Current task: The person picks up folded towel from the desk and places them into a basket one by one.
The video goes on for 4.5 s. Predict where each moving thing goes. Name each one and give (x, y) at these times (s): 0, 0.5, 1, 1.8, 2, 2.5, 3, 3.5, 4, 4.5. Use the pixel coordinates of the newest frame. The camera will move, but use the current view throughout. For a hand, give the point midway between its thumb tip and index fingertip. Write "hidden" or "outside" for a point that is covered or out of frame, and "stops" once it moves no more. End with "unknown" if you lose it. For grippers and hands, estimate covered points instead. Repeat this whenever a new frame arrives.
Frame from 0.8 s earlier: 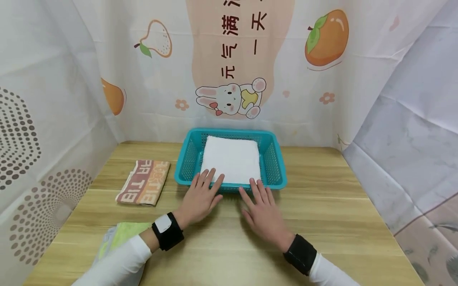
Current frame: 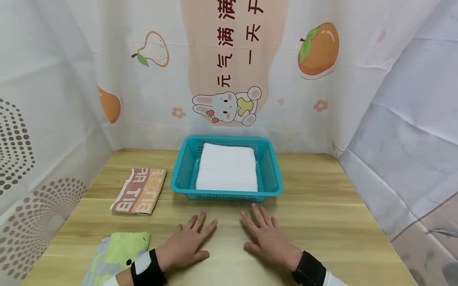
grey and green folded towel: (118, 256) (118, 256) (118, 256) (118, 256) (118, 256) (118, 256) (130, 250) (131, 253) (135, 248) (138, 242)
left hand: (217, 239) (214, 241) (205, 238) (170, 247) (162, 249) (149, 254) (144, 258) (132, 265) (129, 263) (135, 258)

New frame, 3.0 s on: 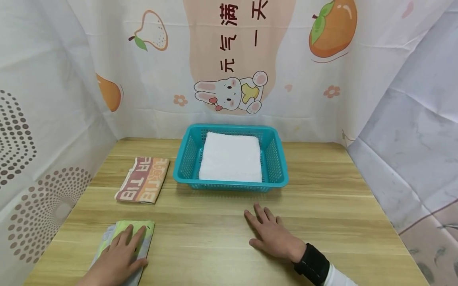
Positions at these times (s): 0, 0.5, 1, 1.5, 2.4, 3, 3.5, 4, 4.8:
grey and green folded towel: (125, 249) (128, 249) (133, 244) (136, 239) (148, 238) (154, 237) (154, 236) (155, 236) (160, 236)
left hand: (148, 246) (137, 252) (134, 250) (140, 245) (151, 243) (155, 242) (157, 241) (160, 241) (164, 240)

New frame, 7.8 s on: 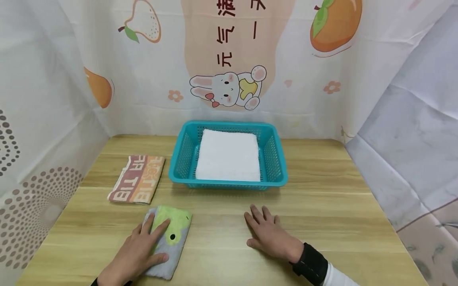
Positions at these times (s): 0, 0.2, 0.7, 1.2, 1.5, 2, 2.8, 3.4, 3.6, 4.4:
grey and green folded towel: (168, 240) (169, 239) (171, 240) (174, 240) (177, 241) (177, 241) (181, 242) (183, 242) stops
left hand: (171, 242) (173, 242) (175, 241) (178, 242) (180, 243) (182, 243) (185, 242) (188, 243) stops

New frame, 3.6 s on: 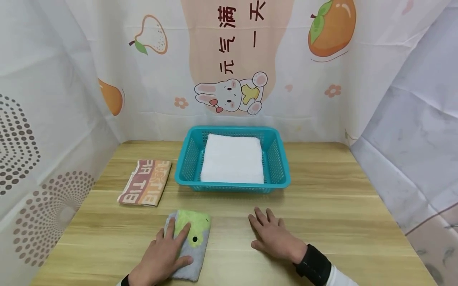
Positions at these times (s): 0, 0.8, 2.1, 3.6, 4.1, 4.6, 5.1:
grey and green folded towel: (189, 243) (190, 242) (194, 243) (198, 242) (200, 241) (202, 242) (205, 242)
left hand: (194, 244) (195, 243) (200, 243) (203, 242) (206, 241) (209, 242) (213, 243)

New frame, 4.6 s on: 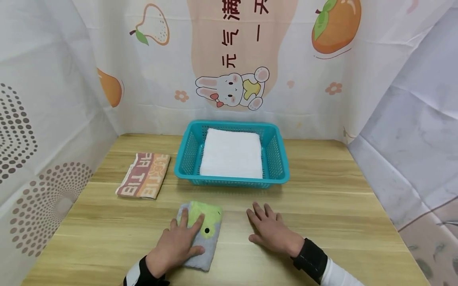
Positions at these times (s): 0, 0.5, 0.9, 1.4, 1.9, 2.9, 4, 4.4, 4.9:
grey and green folded towel: (200, 234) (204, 235) (208, 236) (213, 235) (216, 234) (221, 238) (229, 235) (229, 237) (230, 230)
left hand: (207, 235) (212, 236) (215, 236) (220, 233) (219, 226) (217, 217) (224, 230) (229, 240) (229, 232)

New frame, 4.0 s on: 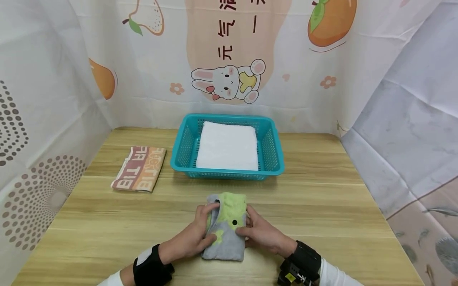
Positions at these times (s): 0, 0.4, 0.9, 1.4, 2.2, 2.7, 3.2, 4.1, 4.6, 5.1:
grey and green folded towel: (226, 226) (225, 228) (227, 220) (229, 196) (234, 157) (233, 141) (233, 146) stops
left hand: (221, 221) (226, 230) (225, 222) (226, 198) (233, 156) (234, 140) (232, 147) stops
right hand: (239, 217) (239, 219) (242, 211) (246, 187) (249, 159) (245, 145) (242, 150) stops

